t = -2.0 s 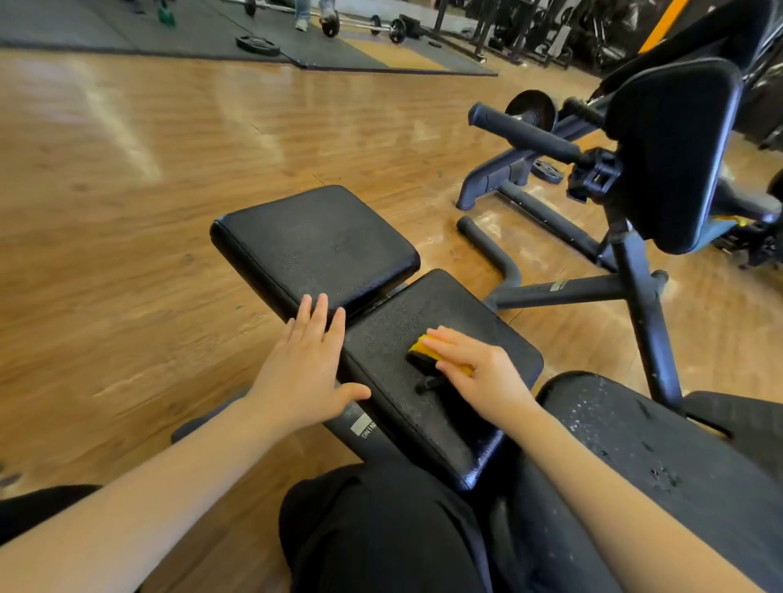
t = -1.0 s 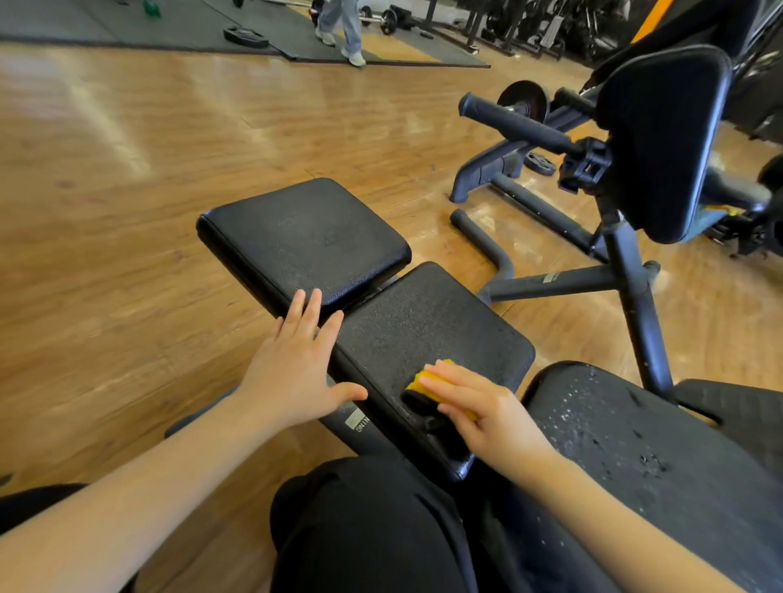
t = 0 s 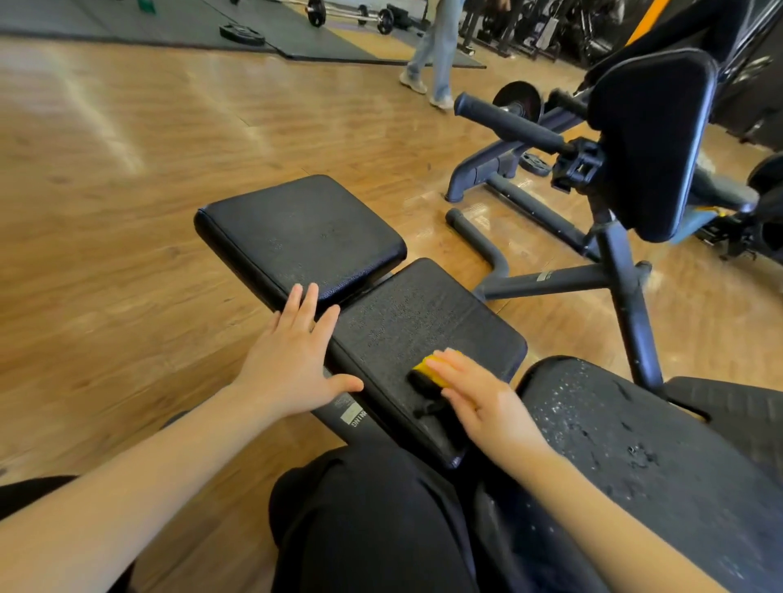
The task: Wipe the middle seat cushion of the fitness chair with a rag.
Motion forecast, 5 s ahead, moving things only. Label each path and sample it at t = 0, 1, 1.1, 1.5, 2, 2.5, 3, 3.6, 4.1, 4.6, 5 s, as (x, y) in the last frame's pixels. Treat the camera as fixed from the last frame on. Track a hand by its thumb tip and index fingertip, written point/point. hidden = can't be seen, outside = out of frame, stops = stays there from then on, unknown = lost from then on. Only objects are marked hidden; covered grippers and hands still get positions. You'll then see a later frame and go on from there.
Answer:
yellow and black rag: (431, 375) (484, 300) (505, 319) (457, 280) (497, 312) (506, 353) (457, 413) (369, 326) (371, 290) (343, 302) (407, 262)
left hand: (366, 375)/(340, 292) (367, 373)/(338, 289) (368, 373)/(339, 289) (367, 373)/(340, 289) (366, 375)/(339, 292) (366, 375)/(340, 293) (364, 375)/(337, 294) (360, 370)/(307, 282) (358, 373)/(300, 276) stops
right hand: (442, 387)/(425, 359) (473, 299)/(471, 290) (495, 318)/(490, 306) (453, 278)/(450, 268) (490, 310)/(482, 301) (506, 354)/(517, 340) (438, 426)/(458, 398) (359, 340)/(353, 305) (360, 297)/(353, 285) (329, 308)/(333, 306) (395, 261)/(393, 260)

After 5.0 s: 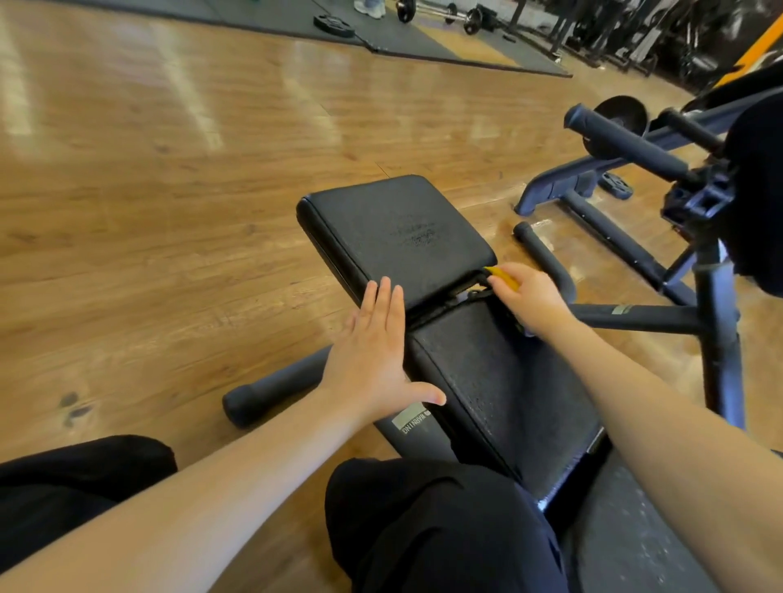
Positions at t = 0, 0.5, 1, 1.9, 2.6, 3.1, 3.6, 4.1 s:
yellow and black rag: (500, 279) (429, 320) (453, 389) (486, 425) (535, 408) (573, 353) (503, 338) (518, 387)
left hand: (448, 391)/(398, 279) (422, 406)/(395, 283) (397, 400)/(393, 283) (464, 402)/(451, 324) (480, 399)/(456, 319) (480, 400)/(458, 320) (482, 397)/(458, 315) (482, 398)/(458, 305)
right hand: (489, 276)/(484, 274) (425, 332)/(411, 313) (448, 422)/(433, 389) (468, 449)/(469, 388) (521, 418)/(521, 380) (583, 358)/(582, 335) (503, 348)/(495, 315) (504, 410)/(497, 366)

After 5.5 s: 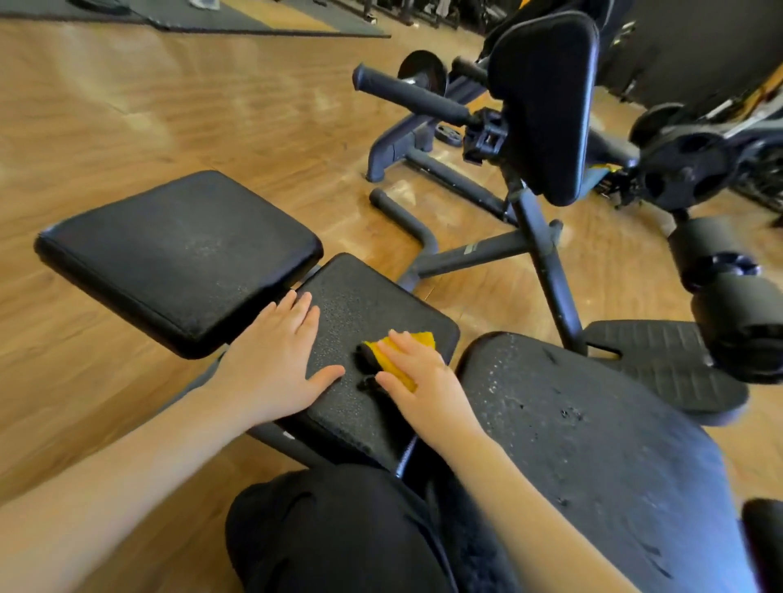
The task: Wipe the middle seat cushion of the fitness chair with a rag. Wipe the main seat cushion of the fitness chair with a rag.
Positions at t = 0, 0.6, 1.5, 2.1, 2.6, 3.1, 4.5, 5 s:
yellow and black rag: (391, 355) (374, 450) (476, 384) (452, 525) (467, 442) (497, 344) (514, 581) (515, 381)
left hand: (348, 361)/(320, 292) (360, 381)/(341, 325) (376, 418)/(358, 347) (369, 429)/(356, 356) (378, 431)/(360, 355) (390, 437)/(367, 354) (385, 422)/(369, 356) (394, 417)/(373, 352)
right hand: (378, 369)/(378, 332) (390, 471)/(359, 463) (461, 398)/(447, 372) (441, 561)/(418, 520) (462, 463)/(448, 434) (500, 350)/(493, 330) outside/(472, 560) (519, 393)/(506, 363)

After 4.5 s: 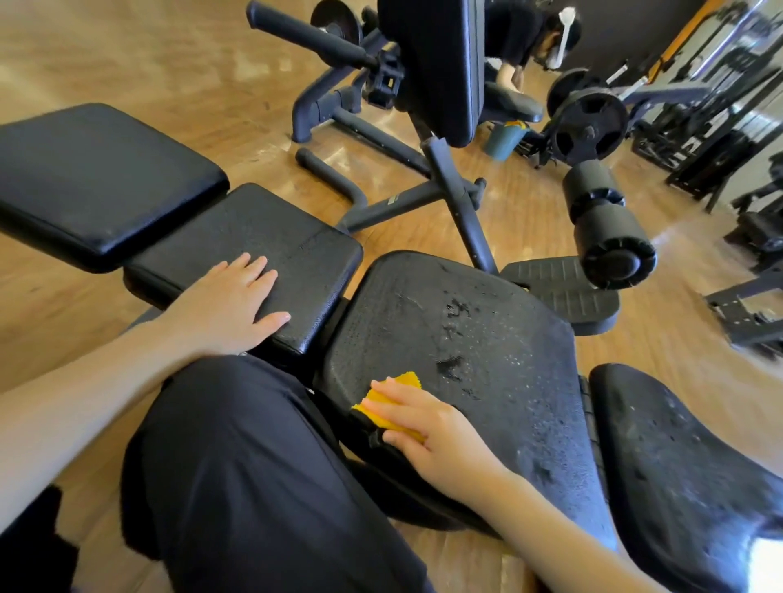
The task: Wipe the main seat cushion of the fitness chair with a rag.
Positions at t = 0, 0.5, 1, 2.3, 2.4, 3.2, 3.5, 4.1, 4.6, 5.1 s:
yellow and black rag: (388, 405) (408, 284) (425, 253) (426, 387) (439, 418) (456, 296) (469, 270) (484, 409) (492, 416) (492, 284)
left hand: (287, 312)/(272, 264) (294, 307)/(276, 261) (290, 311)/(272, 270) (395, 383)/(380, 327) (392, 384)/(379, 330) (422, 364)/(411, 313) (430, 368)/(410, 317) (417, 367)/(416, 322) stops
right hand: (381, 431)/(357, 398) (410, 292)/(401, 271) (426, 258)/(418, 248) (420, 401)/(405, 369) (433, 433)/(418, 397) (454, 306)/(446, 287) (466, 275)/(459, 263) (480, 425)/(462, 396) (492, 434)/(471, 406) (497, 288)/(490, 273)

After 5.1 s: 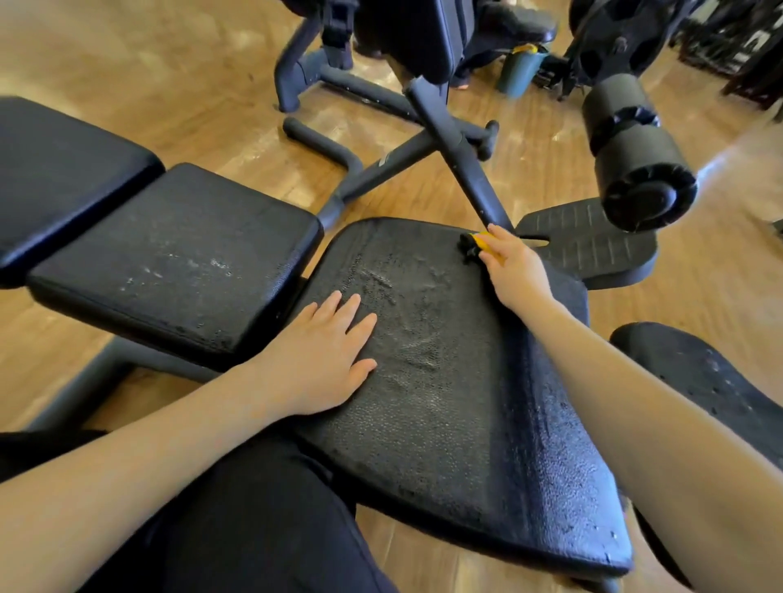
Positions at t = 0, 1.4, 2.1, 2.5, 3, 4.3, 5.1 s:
yellow and black rag: (478, 245) (529, 389) (534, 255) (565, 375) (579, 457) (387, 218) (520, 267)
left hand: (376, 355)/(377, 301) (374, 356)/(377, 304) (392, 353)/(380, 301) (379, 351)/(379, 301) (375, 354)/(378, 305) (374, 347)/(368, 284) (293, 299)/(277, 249)
right hand: (483, 250)/(476, 232) (528, 406)/(514, 371) (535, 263)/(527, 245) (562, 391)/(554, 357) (574, 476)/(557, 436) (379, 222)/(377, 218) (526, 276)/(518, 259)

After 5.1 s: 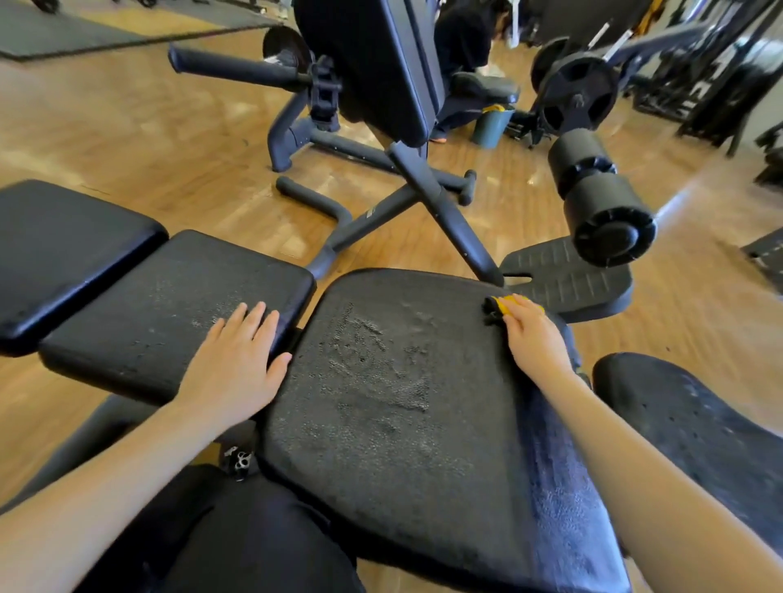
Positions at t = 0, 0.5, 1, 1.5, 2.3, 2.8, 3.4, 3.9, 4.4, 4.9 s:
yellow and black rag: (500, 307) (520, 327) (327, 309) (448, 336) (471, 354) (310, 336) (438, 375) (545, 430) (355, 375) (320, 397)
left hand: (289, 349)/(273, 304) (289, 348)/(275, 303) (289, 346)/(273, 303) (286, 350)/(274, 305) (287, 347)/(275, 305) (276, 348)/(275, 303) (278, 354)/(274, 306) (275, 367)/(270, 317) stops
right hand: (507, 315)/(498, 299) (518, 332)/(516, 325) (320, 320)/(310, 302) (448, 346)/(435, 326) (451, 357)/(458, 347) (300, 352)/(290, 330) (438, 387)/(420, 362) (548, 447)/(540, 414) (348, 384)/(339, 358) (322, 408)/(299, 386)

